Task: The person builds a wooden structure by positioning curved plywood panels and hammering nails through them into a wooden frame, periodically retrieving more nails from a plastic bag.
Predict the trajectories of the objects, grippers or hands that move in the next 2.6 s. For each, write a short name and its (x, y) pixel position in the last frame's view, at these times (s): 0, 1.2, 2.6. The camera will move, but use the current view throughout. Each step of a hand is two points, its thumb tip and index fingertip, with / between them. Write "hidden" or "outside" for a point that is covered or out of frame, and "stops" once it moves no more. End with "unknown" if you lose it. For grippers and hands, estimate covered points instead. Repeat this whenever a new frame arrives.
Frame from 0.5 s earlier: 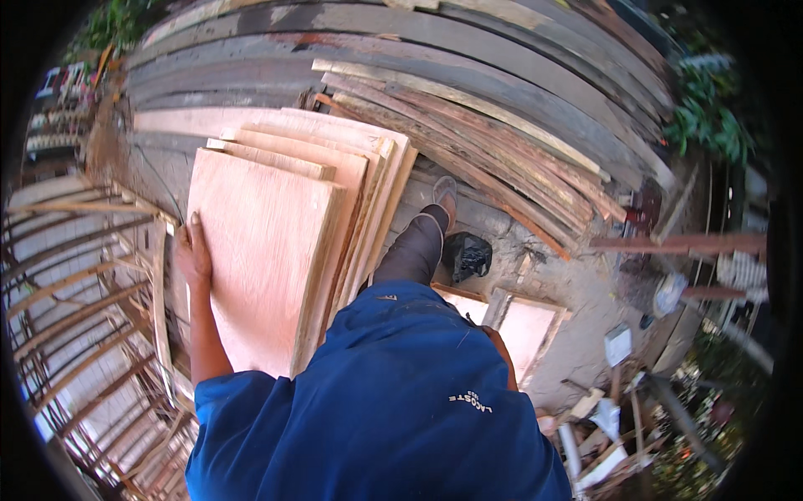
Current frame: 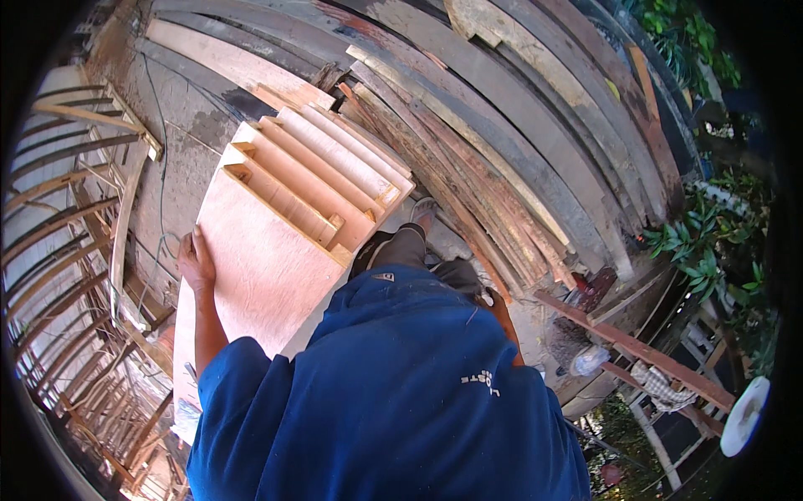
left hand: (196, 228)/(197, 234) (201, 235)/(205, 238) (219, 240)/(218, 239)
right hand: (476, 296)/(485, 288) (356, 14)/(357, 10) (440, 46)/(447, 42)

